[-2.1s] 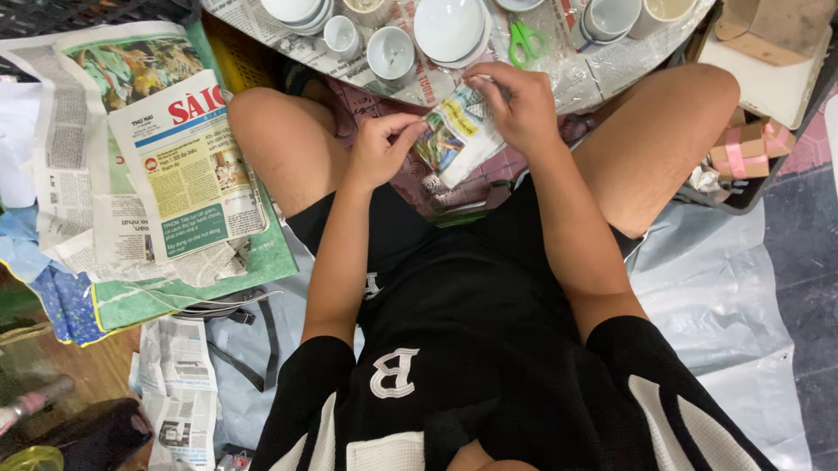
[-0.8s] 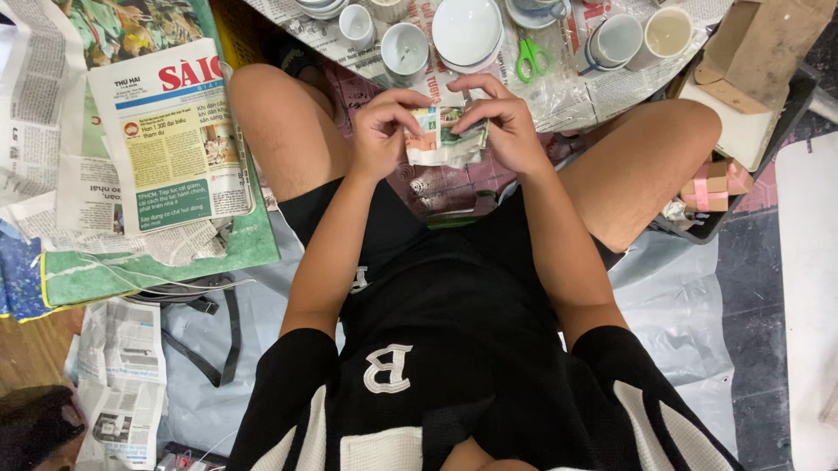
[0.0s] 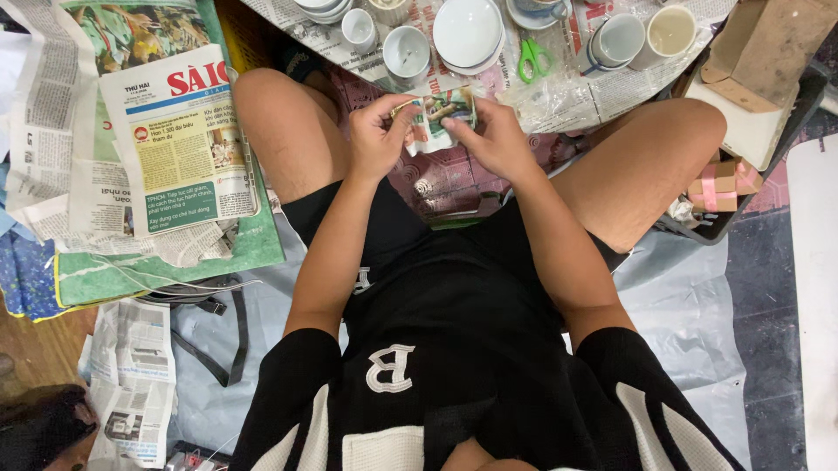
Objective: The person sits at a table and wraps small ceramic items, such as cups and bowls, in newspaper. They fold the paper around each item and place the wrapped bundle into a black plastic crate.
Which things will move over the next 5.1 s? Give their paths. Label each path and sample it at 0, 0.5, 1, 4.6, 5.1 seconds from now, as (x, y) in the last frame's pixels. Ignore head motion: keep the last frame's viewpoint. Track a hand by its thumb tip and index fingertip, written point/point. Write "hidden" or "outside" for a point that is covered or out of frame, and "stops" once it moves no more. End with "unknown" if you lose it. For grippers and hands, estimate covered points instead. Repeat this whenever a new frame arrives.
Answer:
colorful newspaper piece: (439, 118) (436, 134) (428, 143) hidden hidden
left hand: (416, 108)/(419, 101) (427, 131)/(426, 127) (415, 138)/(417, 126) (440, 40)/outside (435, 32)/outside

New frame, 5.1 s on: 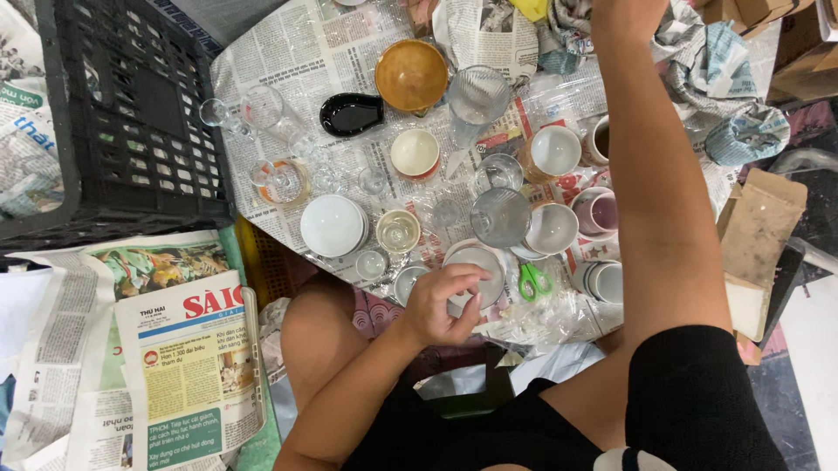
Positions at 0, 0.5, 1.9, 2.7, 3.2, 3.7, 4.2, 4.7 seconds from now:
crumpled newspaper piece with blue lettering: hidden (581, 63) (524, 349) (535, 327) (540, 336) (544, 348) (548, 343) (533, 360)
left hand: (478, 295)/(474, 277) (462, 266)/(440, 232) (510, 381)/(518, 311) (477, 327)/(493, 302) (486, 330)/(507, 311) (517, 345)/(518, 305) (494, 319)/(512, 297) (485, 343)/(514, 295)

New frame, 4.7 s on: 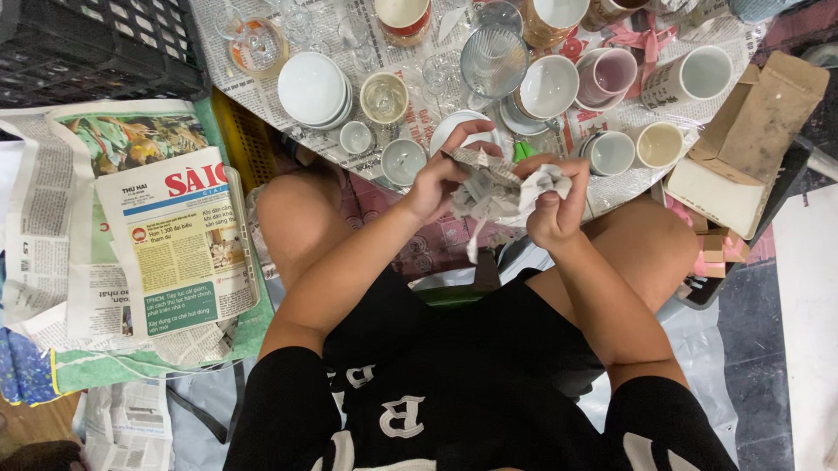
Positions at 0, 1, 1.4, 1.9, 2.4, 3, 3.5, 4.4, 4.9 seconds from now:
crumpled newspaper piece with blue lettering: (504, 191) (514, 186) (524, 188) (523, 188) (524, 184) (521, 183) (499, 189) (481, 191) (483, 187)
small blue-and-white ceramic dish: hidden hidden hidden hidden hidden hidden (391, 101) outside outside
left hand: (458, 174)/(491, 129) (466, 181)/(501, 145) (492, 192)/(504, 155) (471, 176)/(480, 150) (486, 170)/(489, 141) (469, 161)/(474, 137) (370, 76)/(402, 95) outside outside
right hand: (546, 196)/(550, 172) (584, 189)/(575, 163) (596, 187)/(586, 167) (598, 199)/(599, 168) (592, 188)/(591, 158) (615, 198)/(616, 161) (594, 195)/(595, 166) (548, 191)/(549, 169) (547, 184)/(547, 163)

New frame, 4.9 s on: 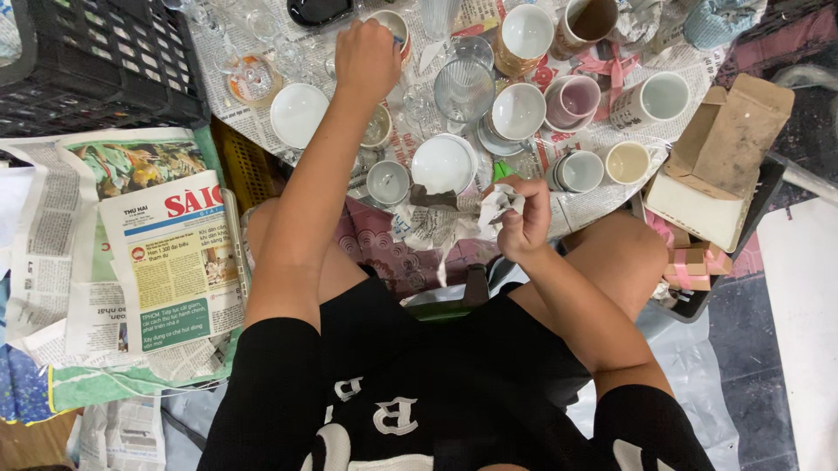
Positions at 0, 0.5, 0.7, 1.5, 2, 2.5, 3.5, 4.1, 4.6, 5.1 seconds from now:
crumpled newspaper piece with blue lettering: (452, 220) (435, 206) (402, 225) (385, 249) (411, 224) (398, 222) (408, 263) (415, 253) (422, 261) (417, 267)
small blue-and-white ceramic dish: (397, 41) (363, 36) stops
left hand: (390, 47)/(383, 47) (389, 168)/(378, 115) (360, 211)/(344, 156) (348, 237)/(348, 227) (389, 243)/(388, 227) (368, 223)/(370, 217) (380, 251)/(374, 250) (390, 261)/(386, 252) (393, 262)/(388, 253) (384, 252)/(377, 233)
right hand: (510, 217)/(512, 196) (484, 252)/(500, 224) (478, 283)/(451, 247) (415, 226)/(413, 212) (449, 202)/(458, 191) (423, 247)/(436, 218) (452, 220)/(452, 211) (448, 209)/(448, 195) (461, 195)/(461, 192) (439, 237)/(441, 213)

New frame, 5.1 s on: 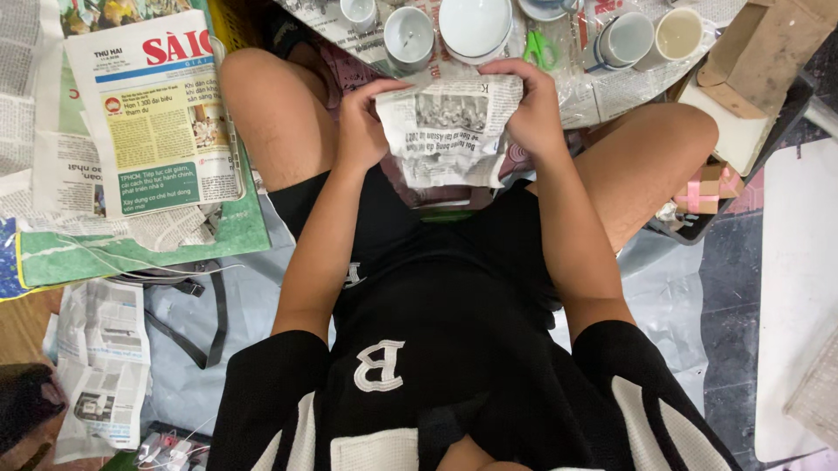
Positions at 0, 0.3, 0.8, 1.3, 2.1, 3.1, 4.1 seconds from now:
crumpled newspaper piece with blue lettering: (448, 131) (457, 127) (441, 137) (442, 126) (464, 130) (467, 107) (460, 93)
left hand: (413, 111)/(409, 87) (396, 110)/(406, 107) (382, 112)/(393, 116) (434, 133)/(433, 118) (431, 109)/(429, 103) (446, 97)/(444, 86) (418, 76)/(419, 84)
right hand: (475, 98)/(482, 68) (482, 98)/(493, 87) (480, 111)/(481, 105) (455, 131)/(469, 76) (503, 103)/(498, 83) (511, 89)/(530, 46) (512, 84)/(493, 79)

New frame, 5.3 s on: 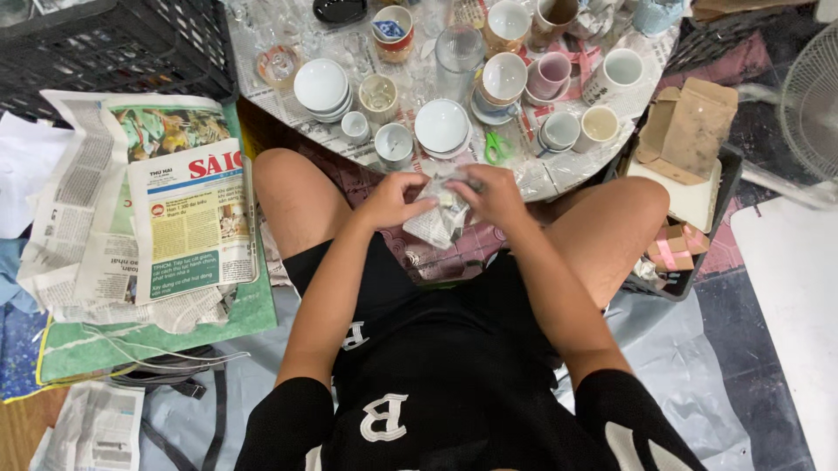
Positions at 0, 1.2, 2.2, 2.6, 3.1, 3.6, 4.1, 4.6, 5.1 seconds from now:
crumpled newspaper piece with blue lettering: (440, 207) (430, 170) (434, 170) (428, 174) (414, 181) (371, 195) (54, 1) outside hidden
left hand: (432, 199)/(431, 187) (415, 161)/(422, 149) (421, 169)/(426, 160) (410, 174)/(418, 175) (408, 183)/(411, 173) (341, 190)/(348, 179) outside outside/(118, 9) (436, 93)/(436, 57)
right hand: (447, 183)/(454, 165) (441, 163)/(443, 145) (445, 167)/(441, 158) (446, 167)/(436, 156) (429, 182)/(426, 167) (385, 200)/(375, 174) (318, 229)/(303, 181) (333, 237)/(318, 193) (485, 69)/(478, 42)

